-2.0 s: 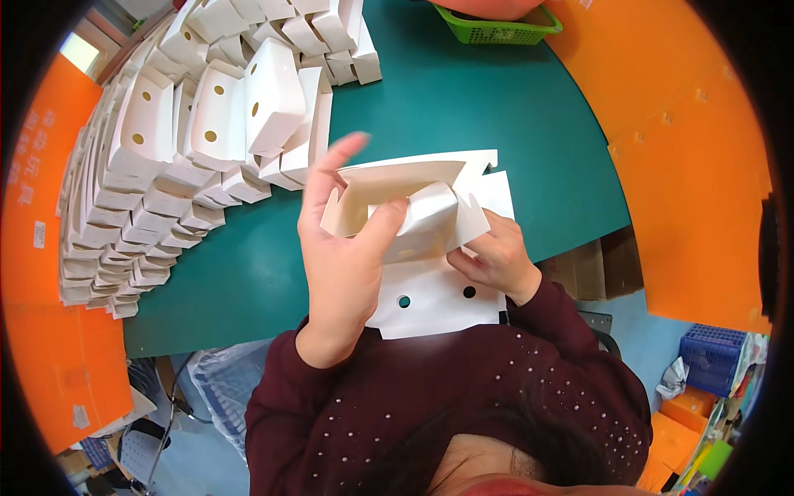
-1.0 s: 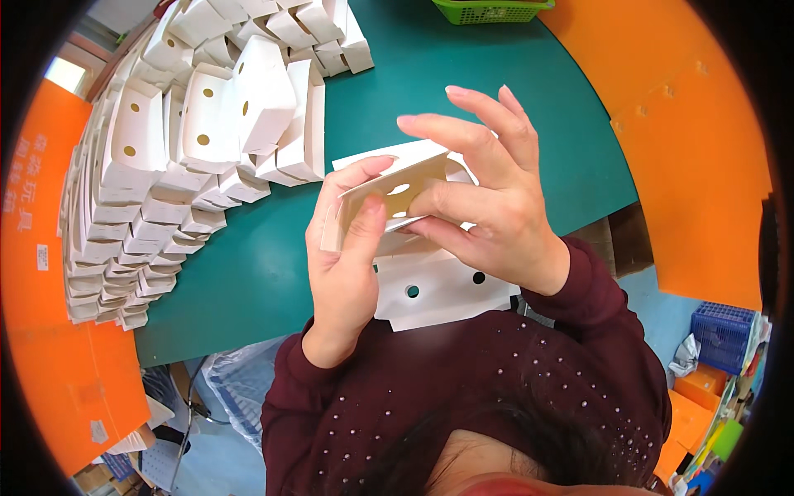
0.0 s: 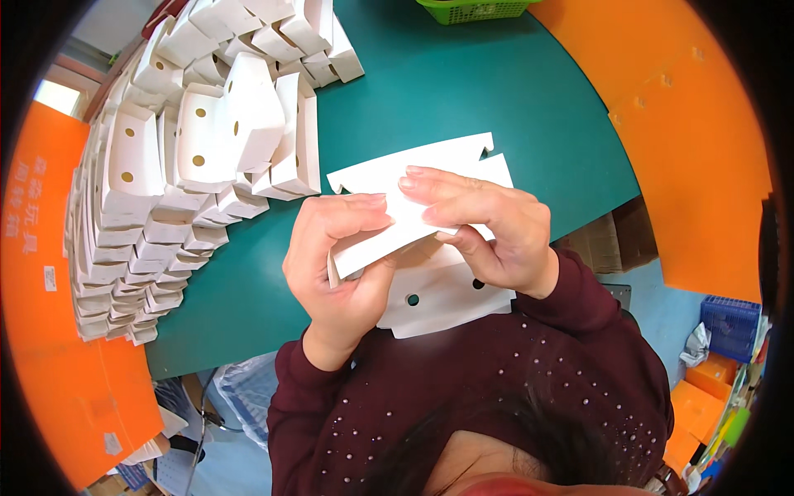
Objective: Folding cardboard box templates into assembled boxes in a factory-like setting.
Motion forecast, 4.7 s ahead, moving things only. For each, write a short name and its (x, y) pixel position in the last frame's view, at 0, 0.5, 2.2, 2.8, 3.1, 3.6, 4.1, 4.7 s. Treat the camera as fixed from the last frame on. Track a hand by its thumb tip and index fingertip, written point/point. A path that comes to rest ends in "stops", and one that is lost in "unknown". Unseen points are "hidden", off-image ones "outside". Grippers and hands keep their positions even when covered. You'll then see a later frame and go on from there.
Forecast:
white cardboard box with round holes: (397, 229) (399, 228) (380, 224) (382, 220) (408, 145) (385, 252) (376, 269) (376, 269)
left hand: (378, 241)/(379, 217) (396, 229)/(382, 216) (377, 266)/(371, 246) (341, 252)/(340, 187) (295, 234)/(247, 191) (361, 255)/(353, 236) (386, 268)/(360, 255) (386, 266)/(355, 240)
right hand: (436, 222)/(433, 208) (436, 219)/(429, 216) (396, 227)/(375, 203) (388, 246)/(364, 207) (534, 121)/(512, 93) (435, 249)/(436, 221) (416, 280)/(407, 262) (411, 279)/(410, 267)

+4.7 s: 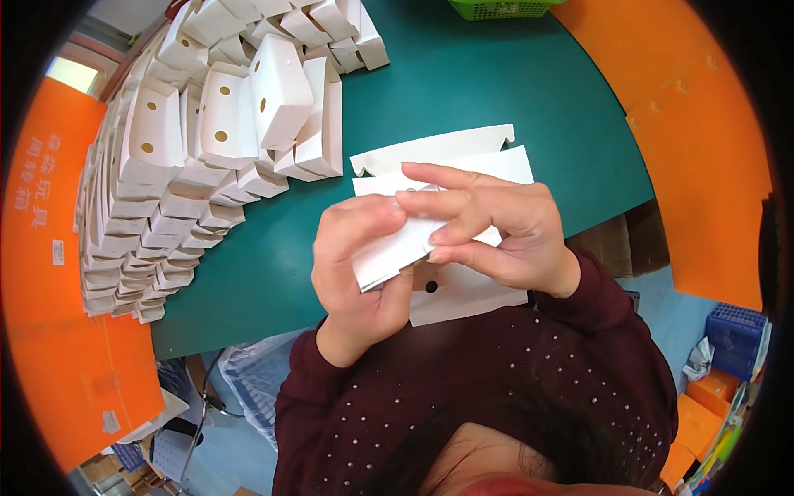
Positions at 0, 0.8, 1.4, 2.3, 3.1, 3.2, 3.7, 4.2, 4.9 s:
white cardboard box with round holes: (403, 246) (399, 242) (397, 243) (392, 238) (400, 234) (405, 215) (458, 207) (167, 72) (207, 84)
assembled white cardboard box: (282, 92) (282, 92) (282, 92) (282, 92) (282, 92) (282, 92) (282, 92) (282, 92) (254, 94)
left hand: (411, 245)/(385, 213) (406, 292)/(386, 280) (406, 296)/(389, 288) (386, 281)/(377, 275) (401, 266)/(368, 205) (393, 245)/(344, 163) (440, 257)/(420, 192) (159, 95)/(159, 74) (200, 90)/(183, 75)
right hand: (437, 258)/(438, 244) (429, 226)/(410, 224) (421, 236)/(407, 229) (403, 262)/(392, 226) (406, 258)/(388, 218) (423, 206)/(404, 176) (487, 111)/(466, 95) (434, 169)/(418, 151) (277, 136)/(247, 85)

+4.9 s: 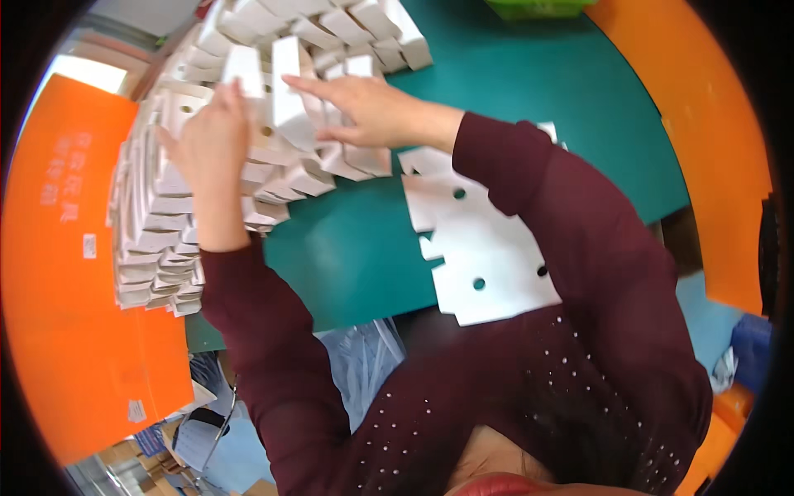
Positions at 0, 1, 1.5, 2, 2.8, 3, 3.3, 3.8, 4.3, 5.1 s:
white cardboard box template with round holes: (481, 233) (537, 244) (513, 213) (503, 205) (502, 194) (510, 197) (510, 195) (491, 225) (566, 316) (469, 237)
assembled white cardboard box: (295, 94) (313, 91) stops
left hand: (238, 90)/(219, 75) (455, 304)/(458, 276) (460, 262)/(455, 246) (463, 191)/(448, 202) (460, 176)/(445, 185) (473, 174)/(456, 179) (481, 169)/(470, 164) (401, 240)/(398, 175) (500, 282)/(488, 240) (429, 214)/(412, 173)
right hand: (321, 136)/(288, 85) (588, 270)/(593, 266) (510, 254)/(519, 244) (490, 178)/(491, 150) (498, 158)/(506, 164) (492, 166)/(499, 168) (510, 189)/(473, 155) (506, 234)/(497, 173) (556, 257)/(552, 233) (462, 203)/(478, 173)

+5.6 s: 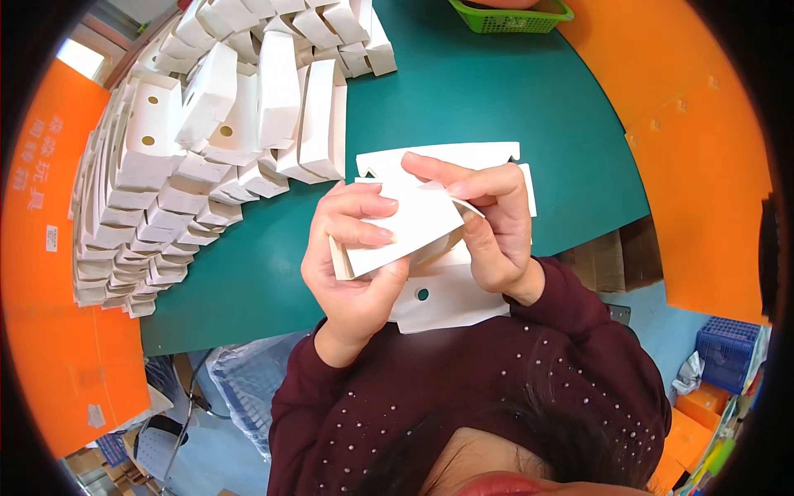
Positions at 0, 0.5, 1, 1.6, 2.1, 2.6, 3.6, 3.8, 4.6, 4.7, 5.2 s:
white cardboard box template with round holes: (407, 226) (407, 224) (401, 232) (397, 220) (399, 231) (411, 210) (444, 245) (461, 247) (445, 302) (445, 305) (452, 288)
left hand: (401, 244)/(380, 237) (413, 228)/(381, 229) (416, 241)/(384, 233) (400, 245)/(362, 200) (380, 275)/(370, 263) (432, 246)/(374, 177) (436, 287)/(441, 273) (427, 275)/(433, 270) (437, 263)/(443, 255) (441, 275)/(438, 270) (435, 325)/(447, 271)
right hand: (462, 213)/(458, 188) (459, 219)/(439, 218) (444, 233)/(432, 223) (417, 232)/(427, 210) (426, 222)/(378, 210) (431, 208)/(410, 147) (463, 214)/(459, 200) (485, 223)/(482, 203) (480, 242)/(478, 231) (467, 250)/(466, 236) (458, 243)/(458, 233)

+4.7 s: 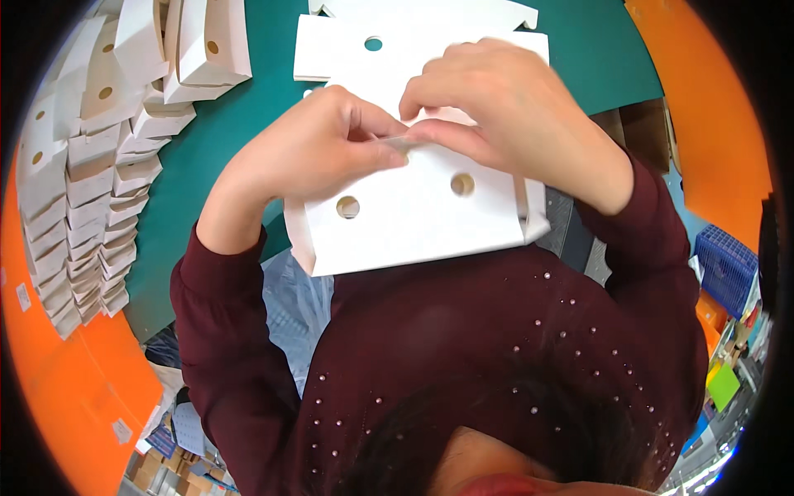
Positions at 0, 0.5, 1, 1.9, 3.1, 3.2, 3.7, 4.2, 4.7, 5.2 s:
white cardboard box template with round holes: (407, 205) (418, 176) (413, 183) (396, 183) (366, 153) (338, 109) (339, 121) (257, 166) (260, 159) (254, 147)
left hand: (396, 163)/(393, 157) (400, 233)/(403, 158) (381, 239)/(402, 155) (366, 239)/(387, 190) (336, 142)/(338, 91) (346, 112)/(342, 59) (325, 165)/(306, 130) (268, 193)/(204, 133) (312, 150)/(235, 166) (318, 135)/(240, 146)
right hand: (426, 124)/(419, 103) (417, 118)/(415, 104) (402, 130)/(399, 119) (407, 123)/(410, 126) (409, 112)/(435, 99) (401, 89)/(430, 69) (352, 243)/(319, 283) (333, 154)/(306, 168) (392, 92)/(333, 82) (365, 101)/(327, 101)

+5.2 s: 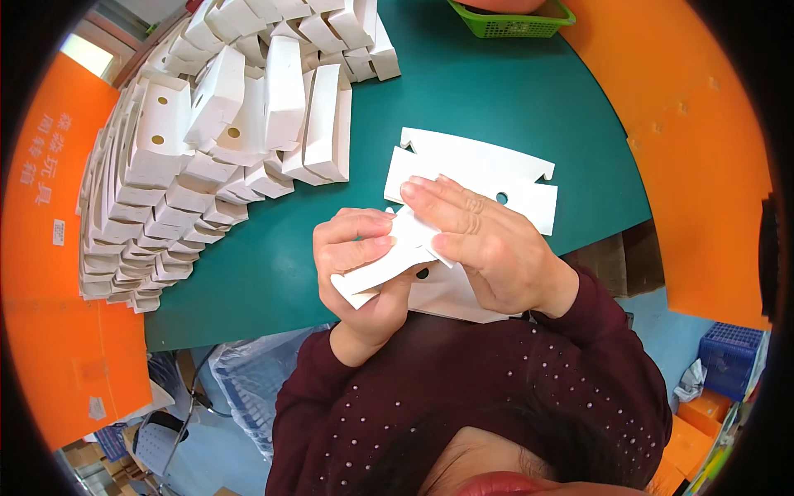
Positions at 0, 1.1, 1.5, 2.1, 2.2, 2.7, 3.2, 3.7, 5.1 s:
white cardboard box template with round holes: (403, 250) (412, 236) (408, 239) (400, 235) (396, 231) (400, 130) (163, 95) stops
left hand: (420, 251)/(382, 244) (401, 293)/(350, 258) (386, 281)/(385, 281) (383, 273)/(379, 255) (378, 266)/(367, 239) (335, 217)/(336, 172) (141, 99)/(125, 90) (403, 280)/(412, 259) (427, 181)/(411, 186)
right hand: (446, 238)/(438, 239) (415, 243)/(397, 229) (409, 241)/(392, 223) (398, 249)/(377, 226) (398, 250)/(380, 225) (517, 95)/(495, 47) (484, 323)/(466, 292) (525, 252)/(529, 242) (467, 177)/(464, 171)

